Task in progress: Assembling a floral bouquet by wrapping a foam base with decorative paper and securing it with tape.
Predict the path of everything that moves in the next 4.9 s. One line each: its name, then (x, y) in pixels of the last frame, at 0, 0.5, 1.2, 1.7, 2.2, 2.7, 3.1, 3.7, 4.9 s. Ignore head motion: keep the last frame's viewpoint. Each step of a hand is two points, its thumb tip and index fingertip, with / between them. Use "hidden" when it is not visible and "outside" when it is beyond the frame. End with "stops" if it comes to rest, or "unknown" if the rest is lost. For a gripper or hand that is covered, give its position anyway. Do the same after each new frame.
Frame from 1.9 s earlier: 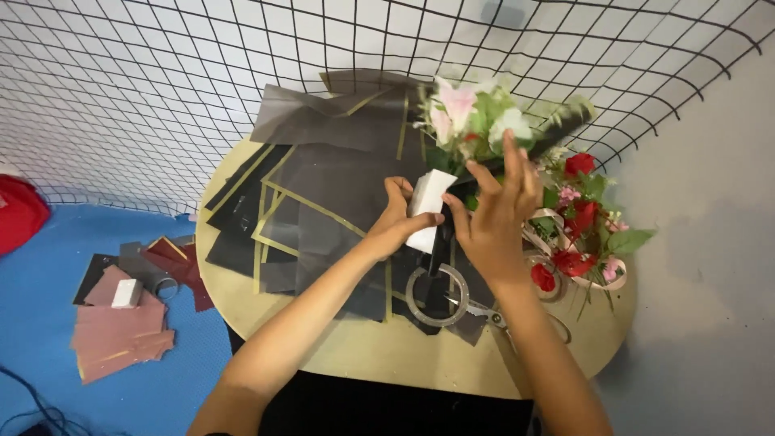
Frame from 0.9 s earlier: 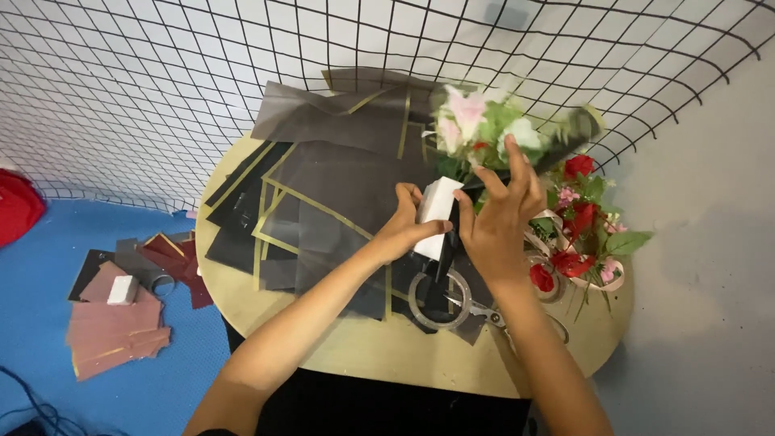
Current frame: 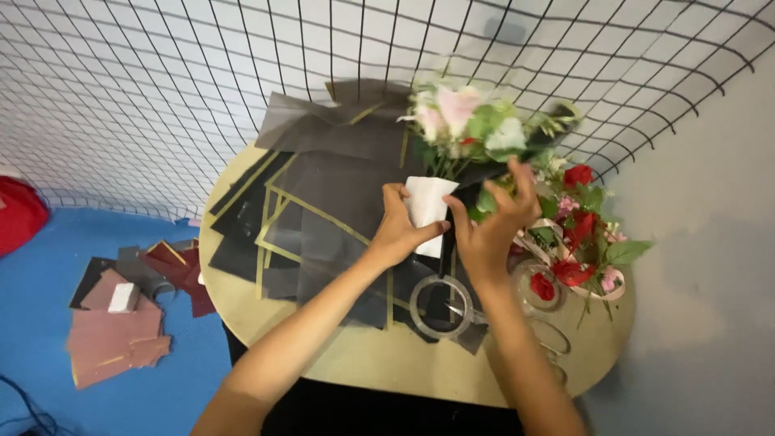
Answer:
flower bouquet in white foam block with black paper: (432, 189) (416, 174) (393, 181) stops
roll of clear tape: (441, 306) (441, 306) (441, 306) (470, 233) (483, 230) (478, 233) (470, 232) (475, 230) (466, 232)
left hand: (447, 224)/(410, 195) (431, 196)/(394, 184) (415, 204)/(376, 178) (462, 237)/(471, 230) (464, 267)/(488, 240) (465, 255)/(470, 259) (459, 246)/(470, 253) (457, 252)/(465, 261) (458, 245)/(465, 258)
right hand: (445, 195)/(482, 186) (443, 212)/(448, 205) (449, 277)/(452, 264) (475, 227)/(478, 216) (489, 209)/(483, 197) (485, 211)/(483, 199) (471, 217)/(467, 208) (487, 209)/(486, 196) (473, 217)/(460, 210)

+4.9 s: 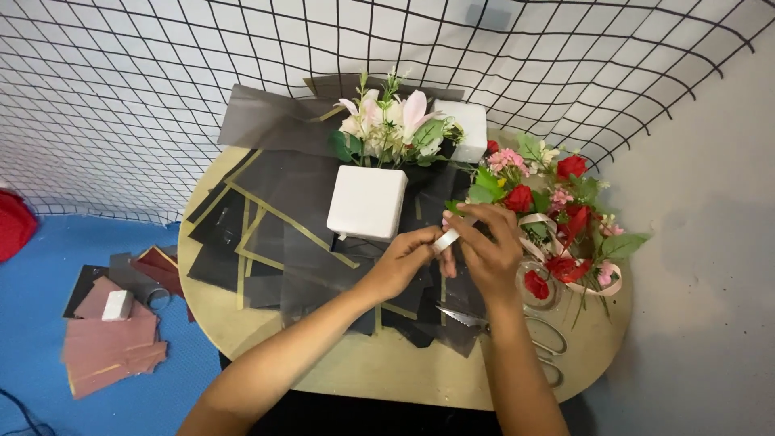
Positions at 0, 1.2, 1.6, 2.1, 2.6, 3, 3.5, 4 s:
right hand: (460, 219)/(446, 212) (471, 211)/(463, 202) (473, 207)/(469, 198) (472, 211)/(469, 198) (477, 207)/(466, 193) (464, 211)/(460, 196) (476, 206)/(472, 187) (471, 212)/(457, 198)

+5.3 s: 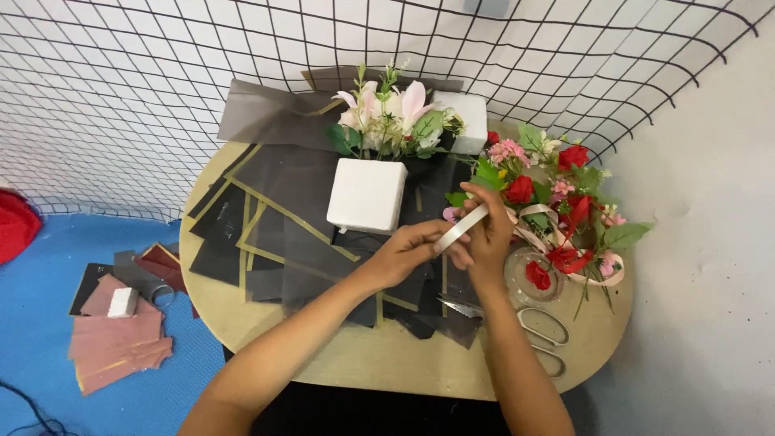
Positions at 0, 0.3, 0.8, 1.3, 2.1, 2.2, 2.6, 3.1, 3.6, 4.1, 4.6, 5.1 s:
roll of clear tape: (461, 228) (461, 231) (464, 229) (459, 234) (460, 237) (460, 237) (457, 238) (451, 240) (461, 234) (458, 237) stops
left hand: (442, 250)/(474, 239) (443, 258)/(480, 234) (441, 253)/(476, 244) (446, 249)/(467, 254) (439, 255)/(476, 242) (438, 257)/(475, 240) (444, 249)/(465, 251) (446, 248)/(458, 256) (444, 247)/(462, 254) (444, 248)/(460, 257) (445, 252)/(463, 258) (450, 248)/(455, 262)
right hand: (469, 205)/(467, 186) (481, 234)/(475, 196) (469, 212)/(472, 194) (463, 208)/(453, 198) (464, 205)/(460, 194) (464, 204)/(462, 192) (454, 215)/(448, 203) (456, 218)/(433, 213) (461, 208)/(454, 206) (458, 208)/(450, 207) (459, 211)/(448, 212) (454, 219)/(442, 219)

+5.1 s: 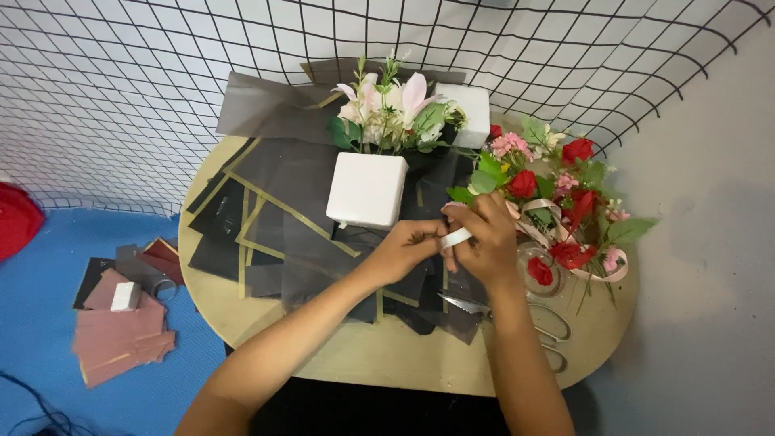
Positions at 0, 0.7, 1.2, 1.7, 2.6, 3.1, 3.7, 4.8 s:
left hand: (451, 244)/(457, 257) (444, 254)/(473, 252) (443, 260)/(477, 253) (445, 249)/(473, 251) (447, 245)/(470, 248) (444, 243)/(443, 256) (452, 256)/(458, 265) (457, 256)/(459, 266)
right hand: (455, 213)/(444, 214) (454, 208)/(447, 204) (454, 210)/(451, 206) (456, 206)/(454, 201) (463, 206)/(459, 200) (448, 214)/(434, 212) (477, 194)/(477, 220) (464, 199)/(472, 223)

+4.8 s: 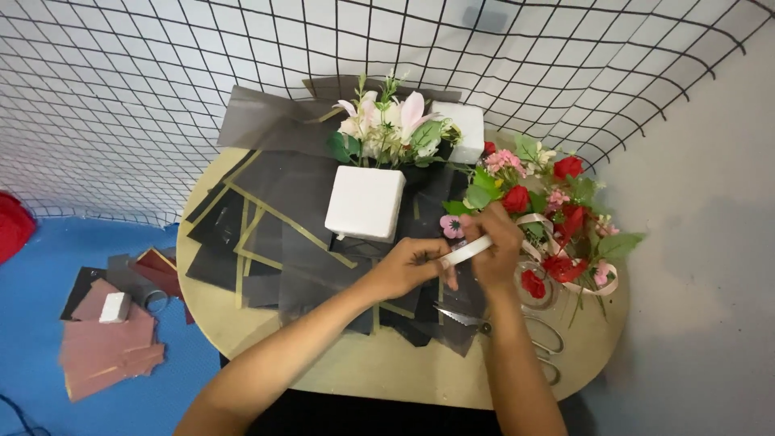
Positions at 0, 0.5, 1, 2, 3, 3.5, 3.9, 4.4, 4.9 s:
roll of clear tape: (466, 251) (456, 251) (458, 251) (457, 250) (454, 254) (450, 254) (448, 260) stops
left hand: (454, 268)/(456, 277) (448, 259)/(453, 267) (447, 263)/(453, 272) (443, 265)/(447, 271) (442, 267)/(443, 278) (438, 268)/(446, 265) (433, 261)/(444, 254) (435, 265)/(442, 262) (439, 266)/(429, 274)
right hand: (461, 213)/(469, 236) (442, 217)/(455, 236) (445, 216)/(455, 231) (441, 218)/(453, 234) (437, 222)/(446, 238) (435, 225)/(445, 240) stops

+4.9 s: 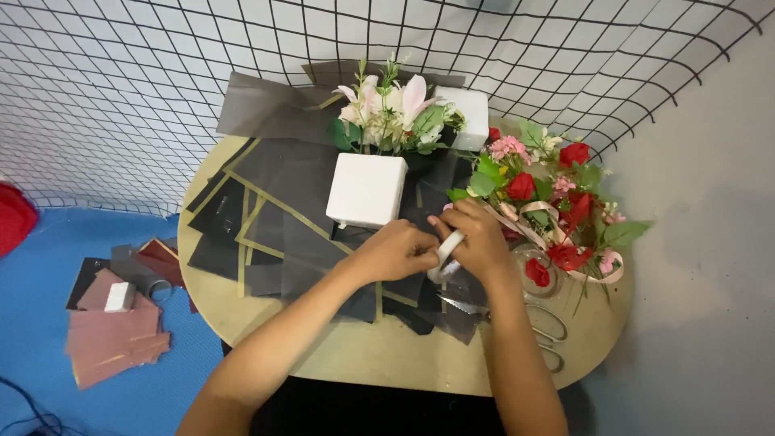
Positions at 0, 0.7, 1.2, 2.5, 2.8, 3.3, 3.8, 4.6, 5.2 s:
roll of clear tape: (448, 253) (447, 258) (449, 259) (452, 262) (455, 253) (453, 252) (446, 242) (391, 246) (396, 246)
left hand: (440, 254)/(431, 262) (442, 258)/(441, 264) (441, 253)/(445, 267) (446, 256)/(448, 276) (437, 239)/(444, 240) (440, 246)/(438, 239) (421, 207)/(424, 204) (450, 188)/(429, 172) (438, 179)/(427, 173)
right hand: (435, 215)/(443, 229) (432, 219)/(438, 232) (436, 220)/(440, 232) (434, 223)/(437, 234) (443, 217)/(448, 227) (441, 216)/(448, 225) (453, 223)/(440, 216) (424, 228)/(417, 208) (527, 324)/(523, 316)

